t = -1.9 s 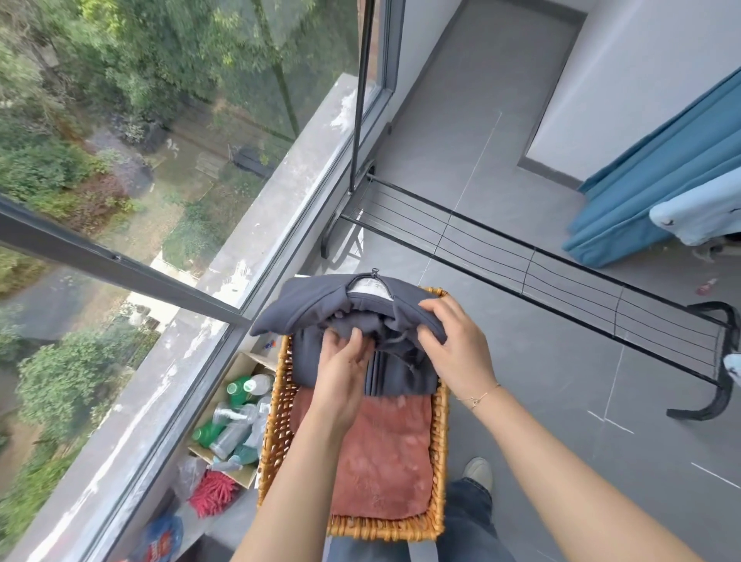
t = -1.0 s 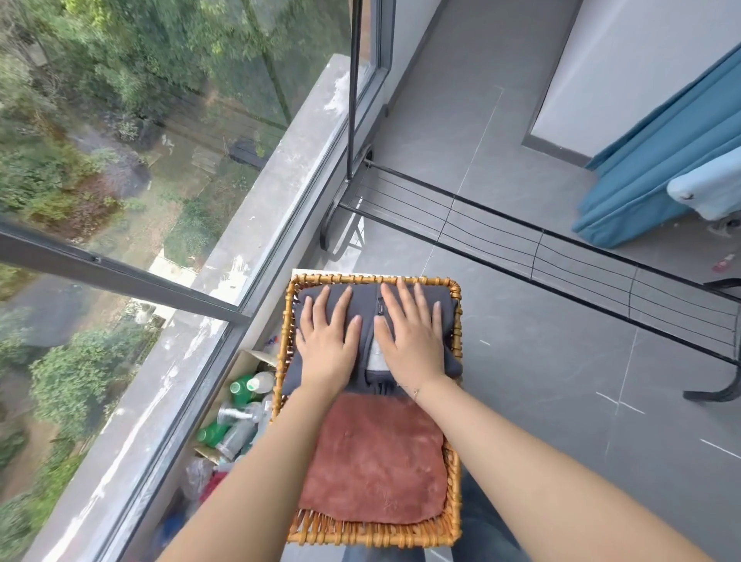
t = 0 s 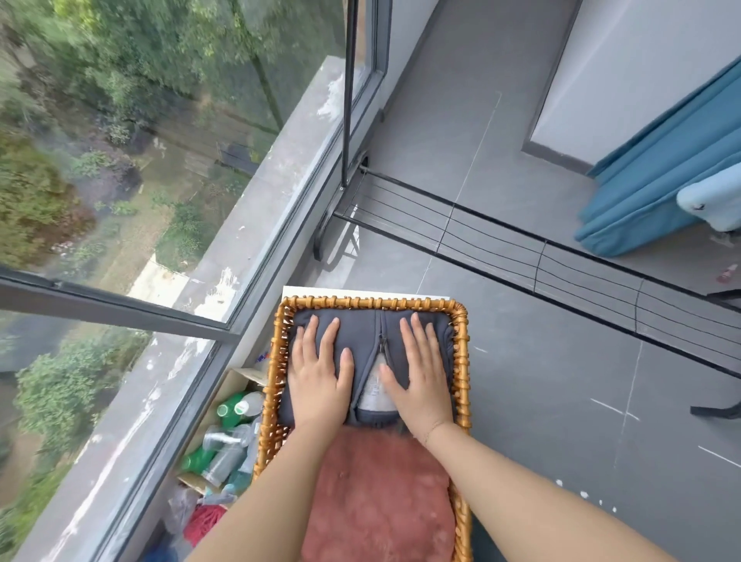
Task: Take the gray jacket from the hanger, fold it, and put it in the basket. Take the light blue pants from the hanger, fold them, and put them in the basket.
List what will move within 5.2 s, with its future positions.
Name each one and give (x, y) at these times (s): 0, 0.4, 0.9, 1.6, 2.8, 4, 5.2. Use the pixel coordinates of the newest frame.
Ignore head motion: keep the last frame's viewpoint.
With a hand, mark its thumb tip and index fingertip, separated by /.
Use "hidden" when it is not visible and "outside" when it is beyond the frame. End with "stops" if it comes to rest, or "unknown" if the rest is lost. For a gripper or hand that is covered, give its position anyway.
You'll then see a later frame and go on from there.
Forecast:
left hand: (345, 349)/(334, 321) (375, 356)/(368, 333) outside unknown
right hand: (382, 361)/(401, 317) (466, 338)/(457, 314) outside unknown

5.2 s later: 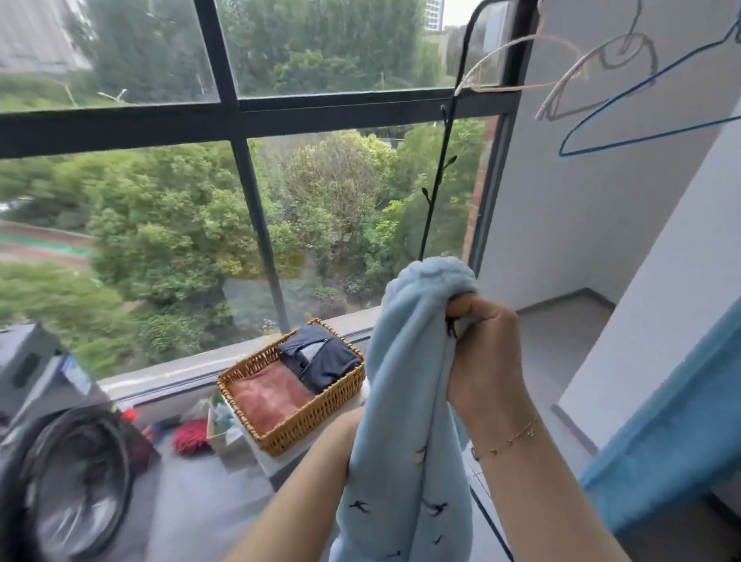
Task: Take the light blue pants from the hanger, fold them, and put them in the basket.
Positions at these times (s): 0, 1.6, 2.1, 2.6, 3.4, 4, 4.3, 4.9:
light blue fleece pants: hidden (1, 297) outside outside outside outside outside outside

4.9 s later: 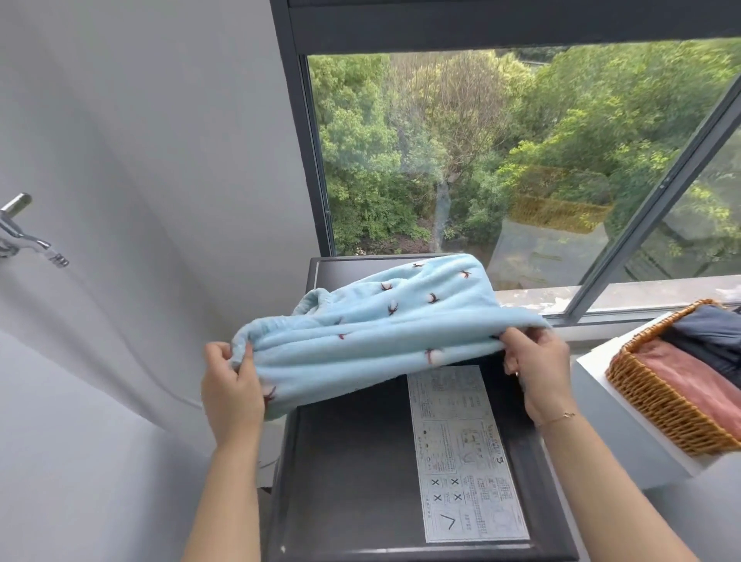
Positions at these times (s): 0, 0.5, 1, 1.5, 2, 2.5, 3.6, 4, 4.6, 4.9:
light blue fleece pants: (388, 330) (402, 359) (397, 347) (406, 332) (405, 369) (409, 332) (404, 363) (403, 367) (401, 372) (404, 356)
left hand: (242, 341)/(235, 356) (304, 412)/(286, 419) (281, 370)/(283, 381) (274, 333)/(263, 354) (311, 436)/(279, 441) (323, 348)/(337, 350) (293, 434)/(278, 417) (374, 401)/(365, 379) (342, 315)/(336, 307) (355, 283)/(336, 288)
right hand: (501, 333)/(508, 331) (487, 406)/(482, 397) (499, 345)/(505, 341) (514, 341)/(534, 340) (481, 440)/(471, 470) (515, 335)/(503, 339) (483, 420)/(486, 418) (513, 452)/(521, 467) (420, 346)/(420, 349) (413, 362)/(414, 365)

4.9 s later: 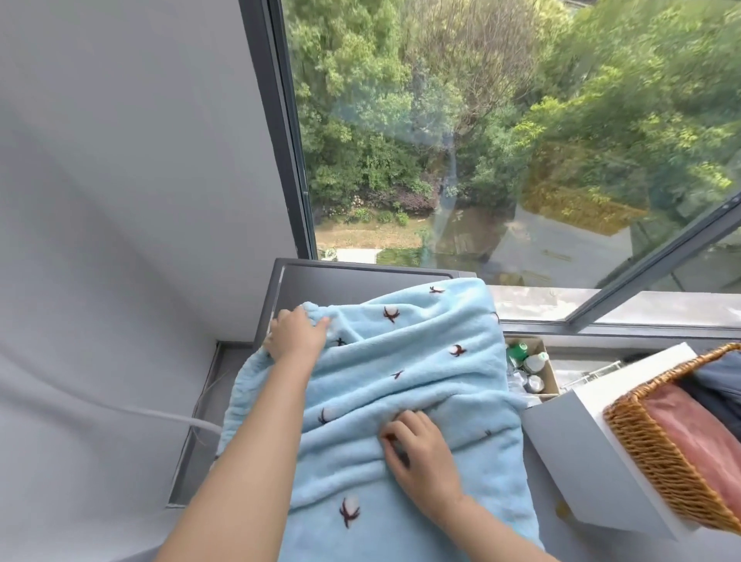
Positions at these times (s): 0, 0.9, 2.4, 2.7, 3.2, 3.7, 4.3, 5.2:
light blue fleece pants: (376, 423) (373, 399) (381, 386) (386, 378) (381, 364) (382, 467) (395, 490) (377, 512)
left hand: (324, 311)/(301, 311) (277, 371)/(262, 378) (325, 311)/(318, 275) (329, 301)/(315, 283) (293, 304)/(314, 283) (270, 440)/(275, 427) (252, 405)/(285, 390) (203, 492)/(241, 458)
right hand: (386, 436)/(387, 440) (373, 443)/(366, 402) (451, 301)/(440, 278) (454, 279)/(446, 257) (506, 308)/(507, 306) (484, 432)/(482, 442) (547, 423)/(541, 403) outside

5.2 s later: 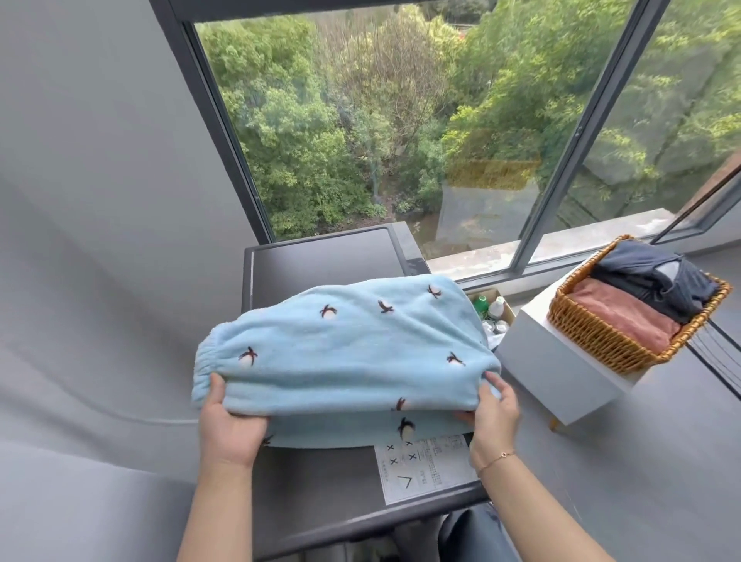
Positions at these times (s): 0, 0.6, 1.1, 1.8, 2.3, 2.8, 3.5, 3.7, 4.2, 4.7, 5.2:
light blue fleece pants: (353, 362) (352, 365) (363, 366) (368, 360) (371, 361) (372, 362) (343, 371) (337, 373) (344, 376) (348, 376) (353, 377)
left hand: (225, 368)/(247, 347) (222, 384)/(223, 383) (243, 359)/(243, 380) (243, 325)/(248, 319) (261, 359)/(257, 372) (264, 364)/(266, 369) (296, 386)/(282, 358) (338, 379)/(328, 361) (423, 386)/(411, 363) (469, 434)/(462, 417) (476, 433)/(465, 431)
right hand: (482, 379)/(484, 369) (414, 373)/(411, 348) (418, 397)/(421, 367) (364, 391)/(361, 358) (364, 394)/(362, 360) (365, 389)/(366, 363) (421, 401)/(407, 386) (487, 402)/(477, 399) (509, 390)/(507, 403) (504, 409)/(512, 428) (512, 383)/(502, 383)

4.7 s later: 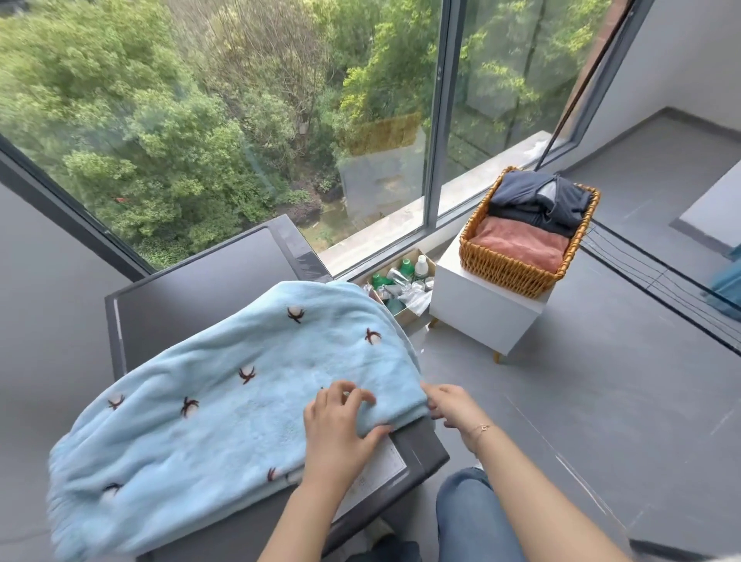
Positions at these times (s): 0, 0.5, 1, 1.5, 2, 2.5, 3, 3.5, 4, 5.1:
light blue fleece pants: (243, 411) (247, 412) (259, 401) (264, 385) (263, 369) (263, 361) (257, 393) (261, 392) (288, 379) (269, 384)
left hand: (385, 425)/(375, 409) (389, 423)/(379, 425) (293, 292)/(297, 286) (276, 282)/(281, 294) (281, 281)/(287, 276) (279, 276)/(271, 279) (365, 314)/(361, 297) (365, 310)/(358, 290) (374, 316)/(358, 298) (250, 355)/(242, 331)
right hand: (419, 382)/(428, 400) (420, 354)/(411, 358) (388, 305)/(373, 296) (350, 271)/(356, 283) (351, 256)/(357, 269) (344, 269)/(356, 278) (406, 341)/(405, 342) (412, 380)/(411, 399) (452, 303)/(447, 308) (340, 384)/(333, 379)

